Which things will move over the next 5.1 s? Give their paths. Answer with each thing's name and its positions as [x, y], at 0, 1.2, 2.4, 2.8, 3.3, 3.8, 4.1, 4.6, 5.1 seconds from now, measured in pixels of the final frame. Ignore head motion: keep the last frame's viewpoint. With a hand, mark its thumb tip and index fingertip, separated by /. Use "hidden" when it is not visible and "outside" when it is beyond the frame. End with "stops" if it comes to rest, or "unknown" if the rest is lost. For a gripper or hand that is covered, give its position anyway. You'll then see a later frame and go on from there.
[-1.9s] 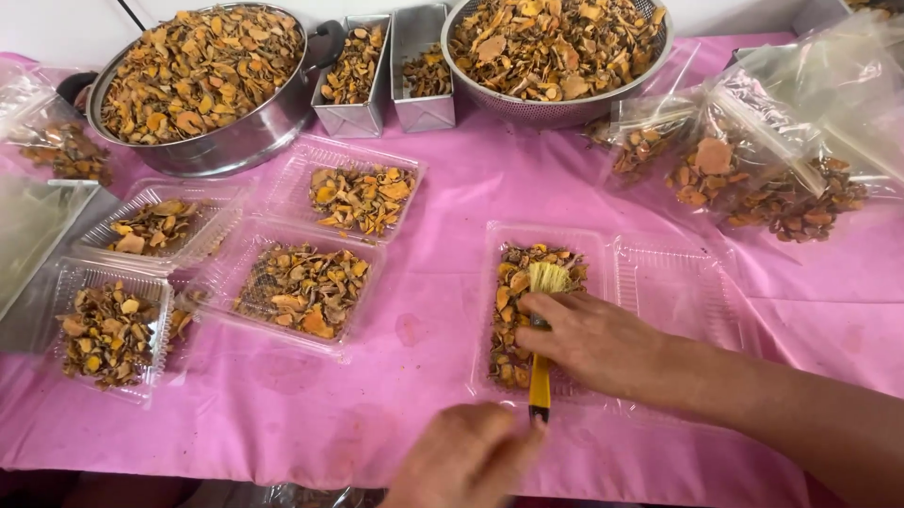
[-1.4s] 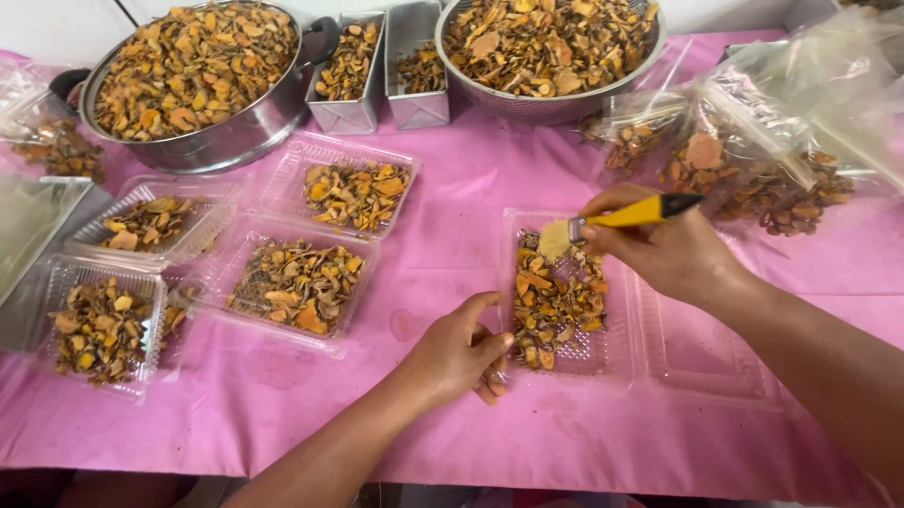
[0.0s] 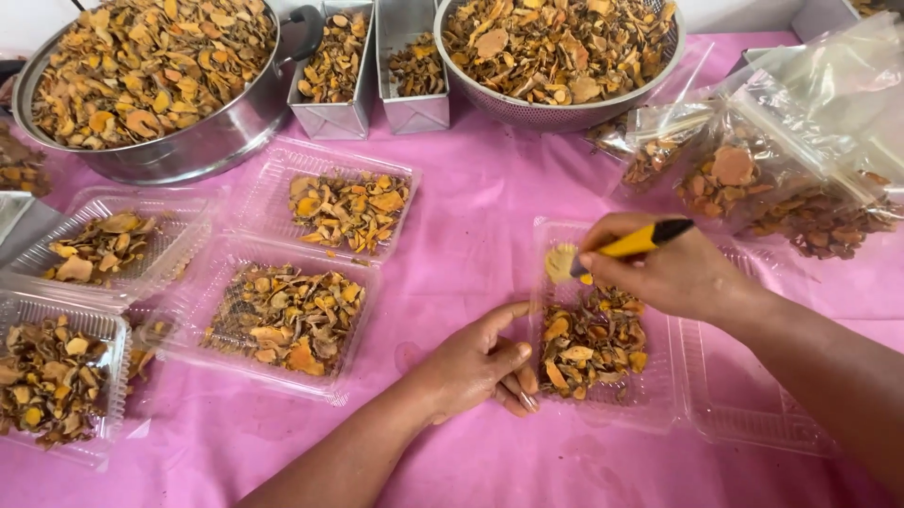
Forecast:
yellow-handled paintbrush: [617, 248] [653, 221] [715, 258] [739, 236] [618, 266] [624, 257] [650, 262] [633, 273] [597, 268]
clear plastic clamshell container of dried slices: [653, 329] [654, 330] [662, 331] [662, 331] [649, 331] [644, 338] stops
left hand: [527, 352]/[537, 301] [526, 349]/[533, 298] outside [617, 423]/[603, 401] [533, 357]/[520, 312] [521, 372]/[522, 351] [520, 378]/[517, 367] [518, 374]/[519, 356] [514, 371]/[521, 350]
right hand: [582, 265]/[583, 264] [618, 235]/[618, 237] [678, 265]/[675, 270] [700, 245]/[701, 233] [594, 276]/[587, 258] [604, 273]/[595, 254] [622, 273]/[617, 282] [601, 285]/[604, 281] [580, 279]/[576, 267]

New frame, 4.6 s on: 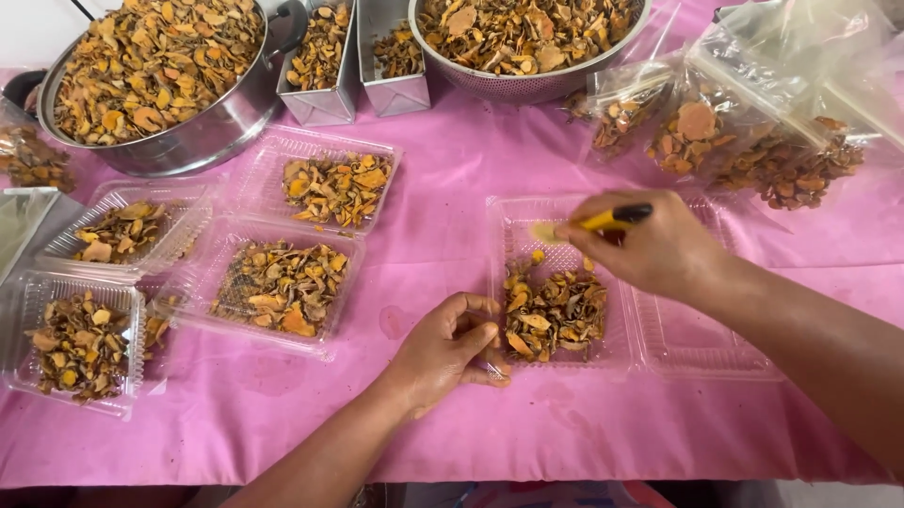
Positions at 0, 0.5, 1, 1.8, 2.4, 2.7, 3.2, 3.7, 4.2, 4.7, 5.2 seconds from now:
yellow-handled paintbrush: [593, 223] [559, 220] [613, 257] [683, 232] [702, 223] [677, 271] [671, 265] [723, 207] [721, 202] [716, 217] [695, 270]
small dried turmeric slice: hidden hidden hidden hidden hidden hidden [531, 288] [537, 248] [528, 231] stops
left hand: [493, 326]/[496, 311] [490, 323]/[499, 305] [490, 325]/[495, 310] [533, 311]/[549, 322] [508, 300]/[571, 294] [541, 281]/[561, 262] [537, 282]/[545, 251] [535, 239]/[534, 211] [524, 275]/[553, 271] [518, 313]/[535, 329] [542, 275]/[545, 270]
right hand: [563, 235]/[567, 233] [543, 231]/[539, 221] [583, 273]/[584, 273] [632, 246]/[625, 248] [645, 242]/[638, 236] [618, 280]/[604, 256] [610, 273]/[602, 280] [664, 211]/[653, 210] [662, 194]/[648, 205] [654, 214]/[642, 222] [631, 265]/[610, 249]

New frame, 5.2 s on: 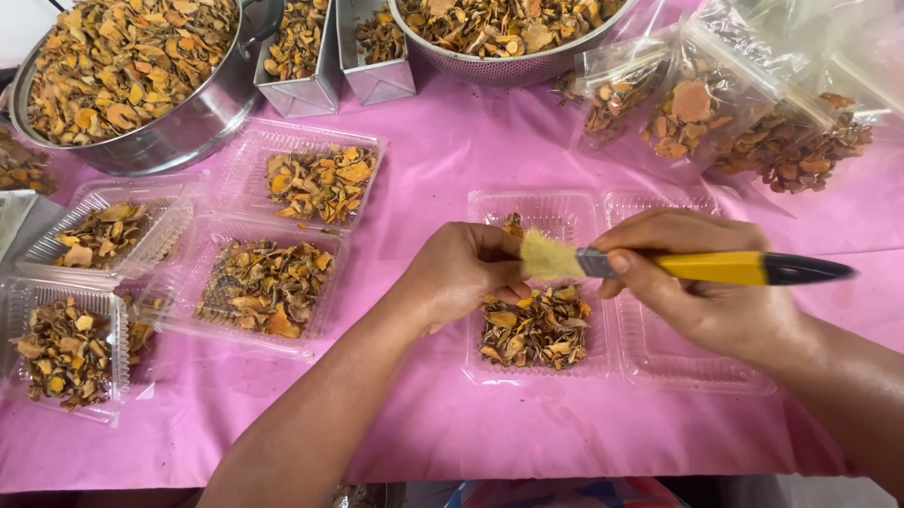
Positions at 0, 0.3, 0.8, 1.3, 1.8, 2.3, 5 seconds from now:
yellow-handled paintbrush: [681, 265] [694, 207] [677, 209] [667, 217] [666, 220] [634, 231] [643, 303]
left hand: [529, 268]/[533, 263] [529, 236]/[532, 238] [494, 249]/[521, 218] [511, 320]/[534, 328] [501, 328]/[531, 329] [513, 331]/[534, 342] [514, 348]/[528, 345]
right hand: [615, 261]/[594, 244] [636, 204]/[630, 213] [627, 207]/[618, 212] [619, 216]/[613, 220] [617, 219]/[613, 229] [596, 224]/[590, 218] [687, 398]/[626, 378]

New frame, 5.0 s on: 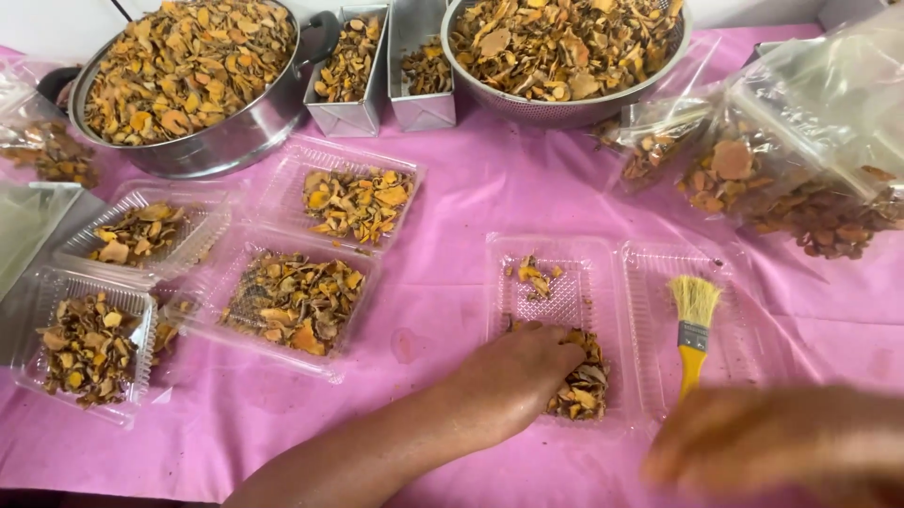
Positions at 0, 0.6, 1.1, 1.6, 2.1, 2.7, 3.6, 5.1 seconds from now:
yellow-handled paintbrush: [692, 353] [698, 367] [757, 335] [691, 353] [713, 329] [727, 289] [707, 300] [697, 290]
left hand: [545, 384]/[559, 382] [535, 372]/[551, 384] [559, 338]/[582, 299] [550, 333]/[575, 281] [560, 310]/[570, 263] [562, 251]/[579, 244] [545, 383]/[552, 394] [529, 306]/[558, 297]
right hand: [736, 456]/[672, 429] [704, 402]/[670, 396] [733, 356]/[720, 333] [666, 362]/[655, 351] [690, 330]/[674, 311] [705, 288]/[699, 275] [682, 299]/[676, 290] [670, 288]/[662, 278]

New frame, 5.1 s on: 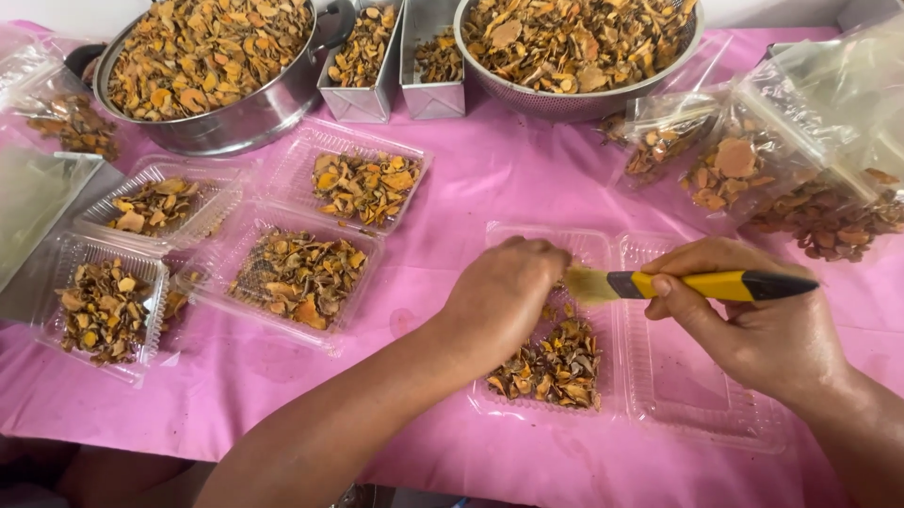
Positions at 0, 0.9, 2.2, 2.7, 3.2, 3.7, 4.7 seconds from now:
yellow-handled paintbrush: [685, 285] [729, 292] [740, 267] [736, 266] [733, 273] [730, 274] [743, 253]
left hand: [522, 296]/[551, 288] [558, 321]/[570, 317] [627, 472]/[622, 444] [597, 460]/[605, 467] [601, 438]/[605, 430] [582, 457]/[586, 474] [561, 253]/[557, 257]
right hand: [658, 282]/[651, 272] [707, 287]/[695, 273] [712, 251]/[708, 248] [705, 253]/[704, 252] [702, 260]/[700, 257] [699, 262]/[694, 261] [724, 246]/[725, 240]

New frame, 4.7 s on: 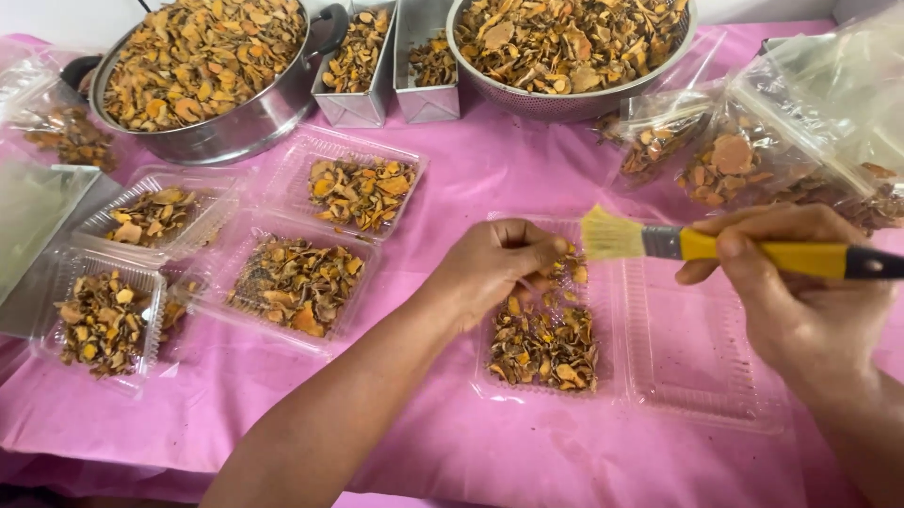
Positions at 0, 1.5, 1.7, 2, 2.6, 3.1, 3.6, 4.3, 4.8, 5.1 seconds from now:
yellow-handled paintbrush: [742, 250] [656, 351] [656, 351] [656, 351] [656, 351] [659, 359] [677, 354] [717, 244] [711, 304] [695, 295]
small brown dried slice: hidden hidden hidden hidden hidden hidden hidden hidden [555, 305] [548, 280]
left hand: [559, 253]/[555, 257] [482, 243]/[484, 210] [478, 243]/[483, 215] [479, 241]/[487, 217] [478, 239]/[492, 219] [527, 325]/[543, 326] [564, 365]/[554, 351] [574, 328]/[578, 314] [547, 312]/[557, 291] [545, 283]/[545, 265]

